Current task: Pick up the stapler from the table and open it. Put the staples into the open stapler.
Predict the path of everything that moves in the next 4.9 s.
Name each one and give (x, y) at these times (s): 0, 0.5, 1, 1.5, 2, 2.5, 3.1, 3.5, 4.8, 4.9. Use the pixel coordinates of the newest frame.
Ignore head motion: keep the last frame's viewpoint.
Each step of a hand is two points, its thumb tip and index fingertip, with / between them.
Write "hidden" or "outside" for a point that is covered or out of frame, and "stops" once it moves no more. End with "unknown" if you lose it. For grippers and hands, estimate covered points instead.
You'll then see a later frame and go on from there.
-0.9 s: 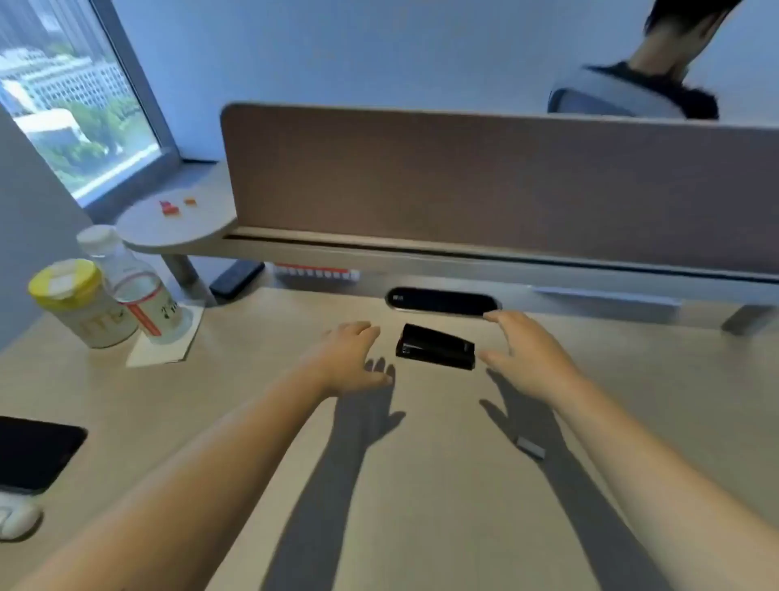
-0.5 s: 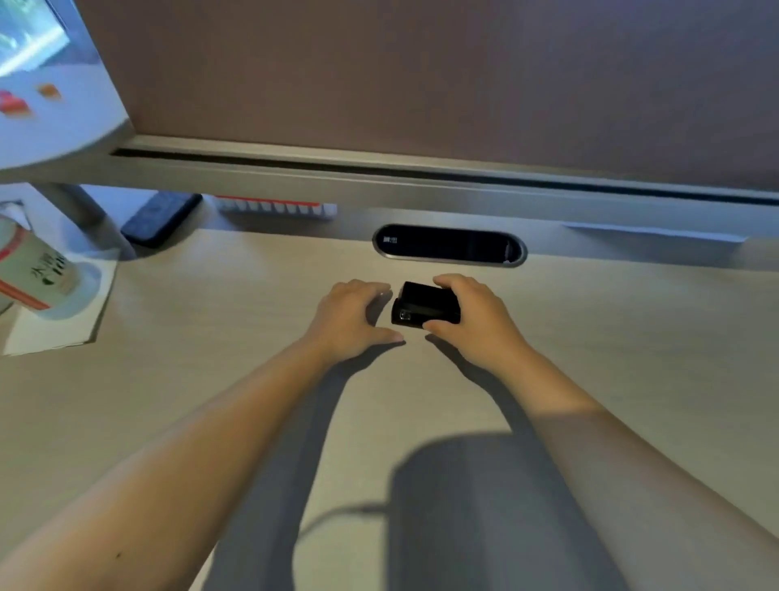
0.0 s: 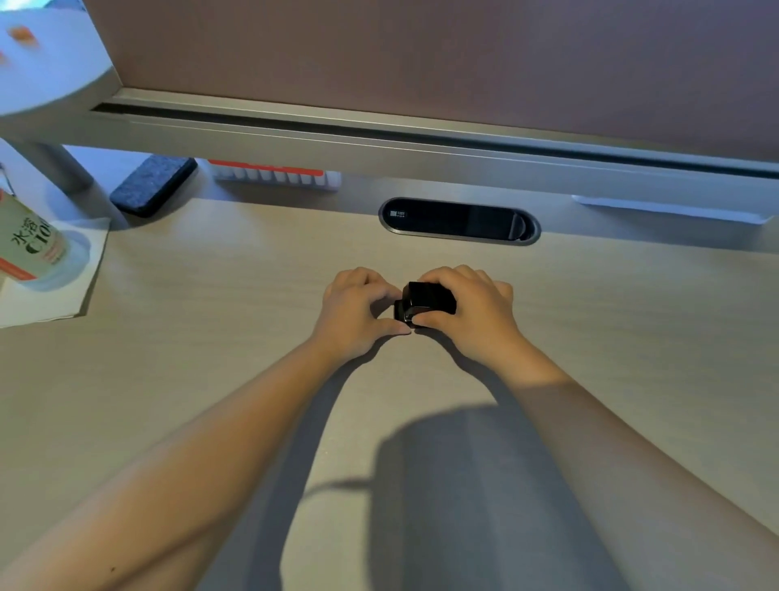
black stapler: (432, 302) (455, 315) (483, 317) (496, 335) (501, 423) outside outside outside outside outside
small silver strip of staples: (575, 422) (575, 422) (575, 422) (566, 454) (554, 496) outside (446, 585) (444, 590) hidden hidden
left hand: (410, 325)/(403, 298) (406, 322)/(402, 293) (406, 322)/(400, 296) (420, 354)/(408, 324) (419, 434)/(409, 396) outside/(400, 534) (405, 587)/(406, 532) (409, 586)/(408, 530) (396, 580)/(395, 524) (395, 584)/(395, 527)
right hand: (410, 306)/(411, 281) (474, 274)/(480, 248) (592, 303)/(612, 276) (562, 416)/(587, 381) (556, 515)/(551, 492) outside outside/(445, 562) outside/(460, 564) outside/(648, 566) outside/(675, 566)

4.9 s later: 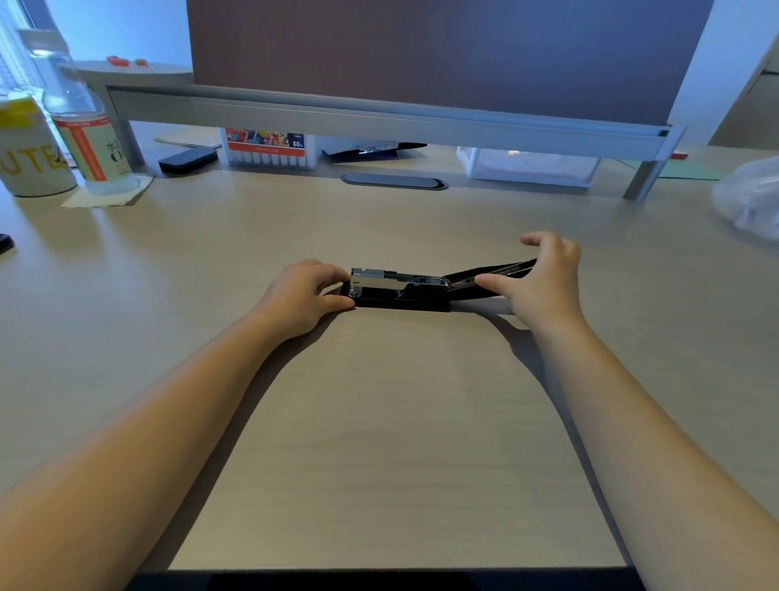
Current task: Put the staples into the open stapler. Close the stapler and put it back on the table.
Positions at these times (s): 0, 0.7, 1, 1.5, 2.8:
black stapler: (424, 290) (401, 284) (392, 279) (403, 280) (398, 221)
left hand: (352, 296)/(352, 275) (355, 296)/(355, 275) (355, 293)/(356, 276) (371, 253)/(364, 276) (369, 233)/(358, 225)
right hand: (477, 271)/(517, 236) (394, 255)/(390, 204) (382, 277)/(382, 230) (415, 303)/(432, 256) (411, 235)/(432, 204)

